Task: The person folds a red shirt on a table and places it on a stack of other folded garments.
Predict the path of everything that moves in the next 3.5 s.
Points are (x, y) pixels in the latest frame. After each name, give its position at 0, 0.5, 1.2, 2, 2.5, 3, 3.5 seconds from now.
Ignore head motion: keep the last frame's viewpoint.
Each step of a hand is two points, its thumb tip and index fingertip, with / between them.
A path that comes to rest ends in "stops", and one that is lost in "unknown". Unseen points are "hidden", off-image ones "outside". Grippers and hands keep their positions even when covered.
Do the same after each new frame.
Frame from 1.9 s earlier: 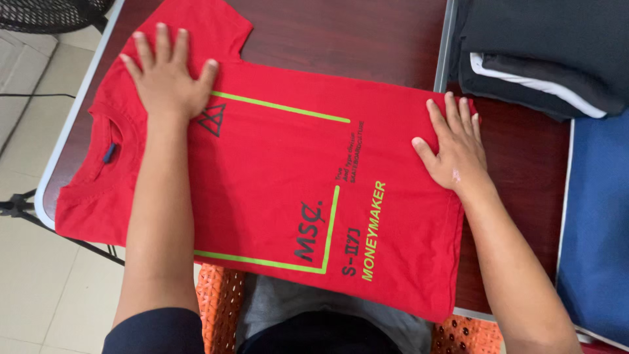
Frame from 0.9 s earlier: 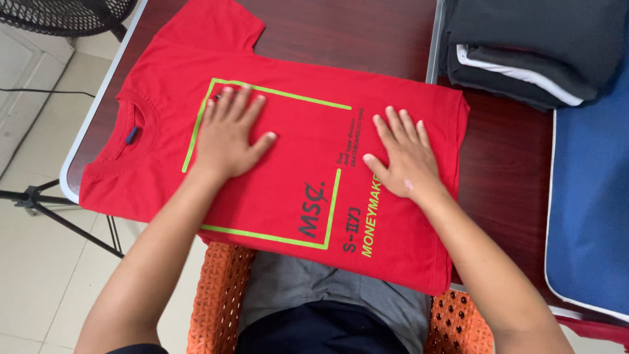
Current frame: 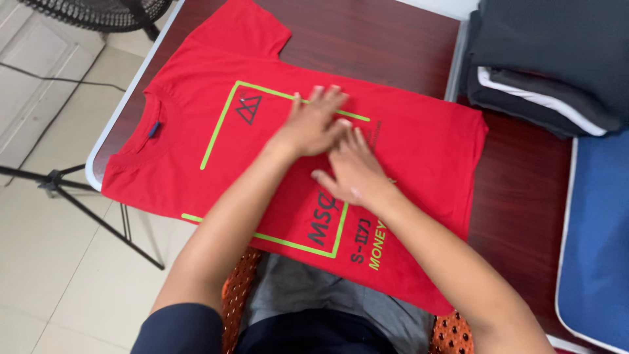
left hand: (343, 123)/(339, 91) (350, 141)/(344, 101) (331, 131)/(320, 93) (263, 131)/(247, 99) (251, 109)/(245, 99) (242, 94)/(237, 90) (229, 52)/(226, 51)
right hand: (316, 170)/(330, 123) (366, 162)/(386, 120) (408, 157)/(432, 122) (409, 155)/(434, 121) stops

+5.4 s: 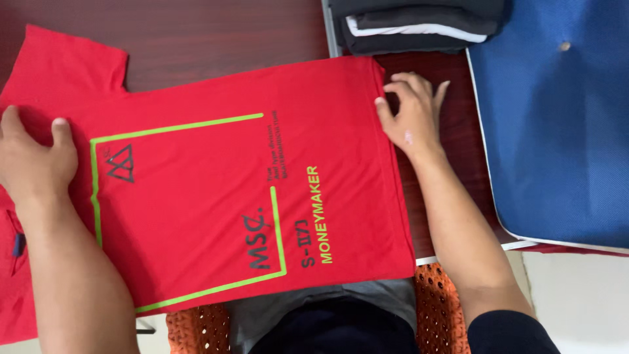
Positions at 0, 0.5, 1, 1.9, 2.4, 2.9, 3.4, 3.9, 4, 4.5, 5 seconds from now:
red printed T-shirt: (192, 192) (208, 174) (206, 169) (207, 172) stops
left hand: (60, 123)/(8, 108) (315, 95)/(310, 92) (372, 84)/(351, 80) (367, 75)/(359, 80) (362, 70)/(355, 76) (360, 66)/(356, 73) (366, 76)/(357, 84) (355, 72)/(352, 57) (356, 71)/(352, 59) (350, 59)/(346, 51) (344, 59)/(342, 54)
right hand: (380, 100)/(387, 90) (387, 95)/(395, 97) (384, 101)/(389, 100) (383, 92)/(386, 96) (378, 89)/(382, 97) (378, 95)/(382, 98) (382, 100)/(384, 90) (376, 107)/(370, 99) (375, 108)/(369, 98) (377, 107)/(382, 96) (373, 108)/(380, 84)

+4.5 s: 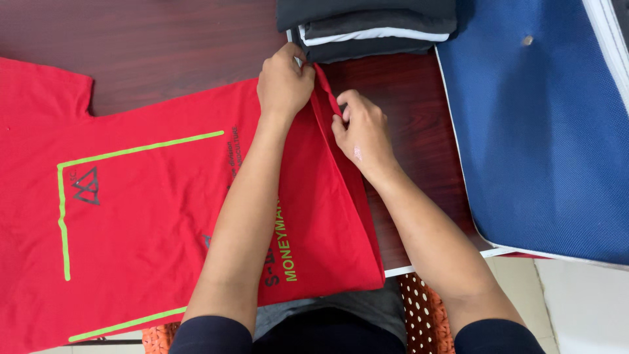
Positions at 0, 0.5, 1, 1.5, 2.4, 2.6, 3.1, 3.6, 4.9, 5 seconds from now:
red printed T-shirt: (157, 195) (159, 198) (160, 192) (167, 195) (165, 213) (160, 209) stops
left hand: (307, 68)/(302, 61) (302, 69)/(301, 63) (290, 74)/(301, 63) (285, 79)/(295, 69) (338, 60)/(304, 48) (301, 71)/(263, 60) (109, 135)/(72, 112) (74, 116)/(11, 92) (111, 142)/(81, 109) (111, 141)/(81, 109)
right hand: (337, 115)/(341, 104) (332, 117)/(335, 93) (328, 114)/(331, 109) (332, 109)/(339, 99) (334, 119)/(347, 100) (337, 129)/(348, 109) (280, 157)/(282, 115) (291, 158)/(291, 115) (234, 149)/(244, 100) (258, 137)/(271, 90)

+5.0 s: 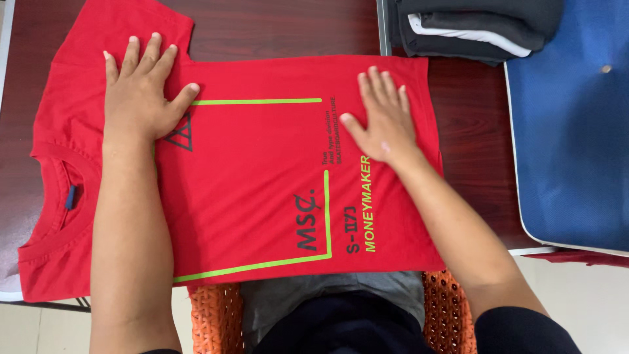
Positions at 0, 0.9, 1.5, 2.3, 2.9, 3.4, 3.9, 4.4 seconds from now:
left hand: (197, 87)/(171, 46) (202, 85)/(175, 43) (203, 83)/(180, 43) (272, 72)/(248, 39) (218, 118)/(190, 73) (215, 163)/(208, 124) (141, 144)/(109, 107) (130, 155)/(109, 121)
right hand: (343, 116)/(366, 71) (345, 107)/(373, 65) (348, 85)/(380, 48) (367, 87)/(399, 53) (364, 93)/(394, 59) (365, 90)/(395, 56) (367, 91)/(396, 57) (390, 100)/(410, 62)

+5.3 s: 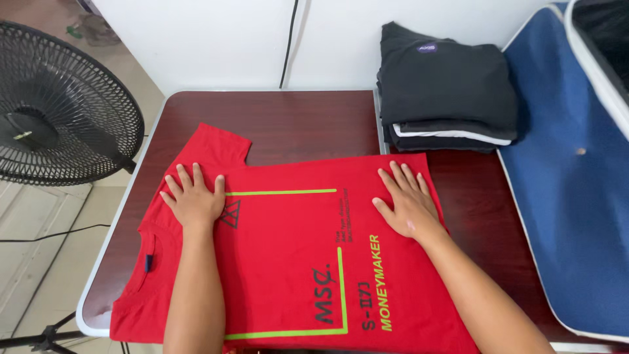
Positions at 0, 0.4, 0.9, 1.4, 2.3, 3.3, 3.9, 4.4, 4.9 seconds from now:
left hand: (221, 178)/(193, 163) (222, 172)/(194, 157) (239, 202)/(225, 173) (202, 192)/(179, 169) (194, 190)/(173, 167) (204, 193)/(189, 170) (293, 220)/(294, 192) (185, 220)/(168, 194) (240, 212)/(227, 185)
right hand: (376, 200)/(384, 169) (396, 185)/(418, 156) (387, 207)/(395, 175) (376, 214)/(387, 181) (384, 214)/(412, 183) (363, 205)/(380, 169) (363, 206)/(379, 170) (364, 206)/(385, 171) (362, 213)/(370, 179)

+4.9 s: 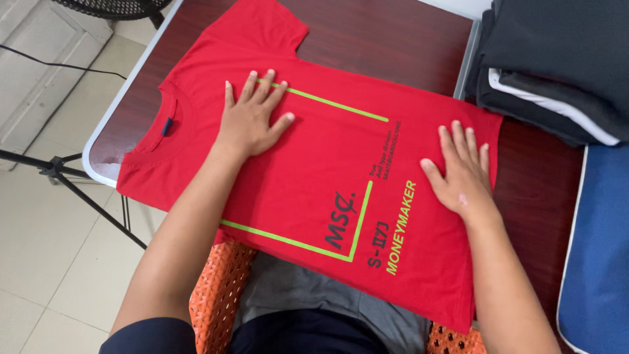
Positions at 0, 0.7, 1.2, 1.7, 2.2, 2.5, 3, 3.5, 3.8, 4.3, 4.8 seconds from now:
red printed T-shirt: (307, 165) (307, 165) (307, 165) (303, 150) (298, 153) (297, 148) (278, 131) (299, 162) (305, 171) (303, 179) (312, 180)
left hand: (290, 117)/(282, 82) (240, 51)/(225, 22) (243, 14)/outside (240, 15)/(235, 2) (235, 16)/(237, 1) (236, 11)/outside outside (199, 112)/(205, 102) (208, 123)/(208, 115) (219, 112)/(213, 107) (196, 157)/(190, 149)
right hand: (424, 161)/(446, 127) (449, 164)/(486, 131) (317, 32)/(322, 3) outside (258, 19)/outside (271, 5)/outside (265, 4)/outside (354, 98)/(357, 63) (451, 123)/(450, 100) (493, 142)/(492, 138) (492, 203)/(490, 201)

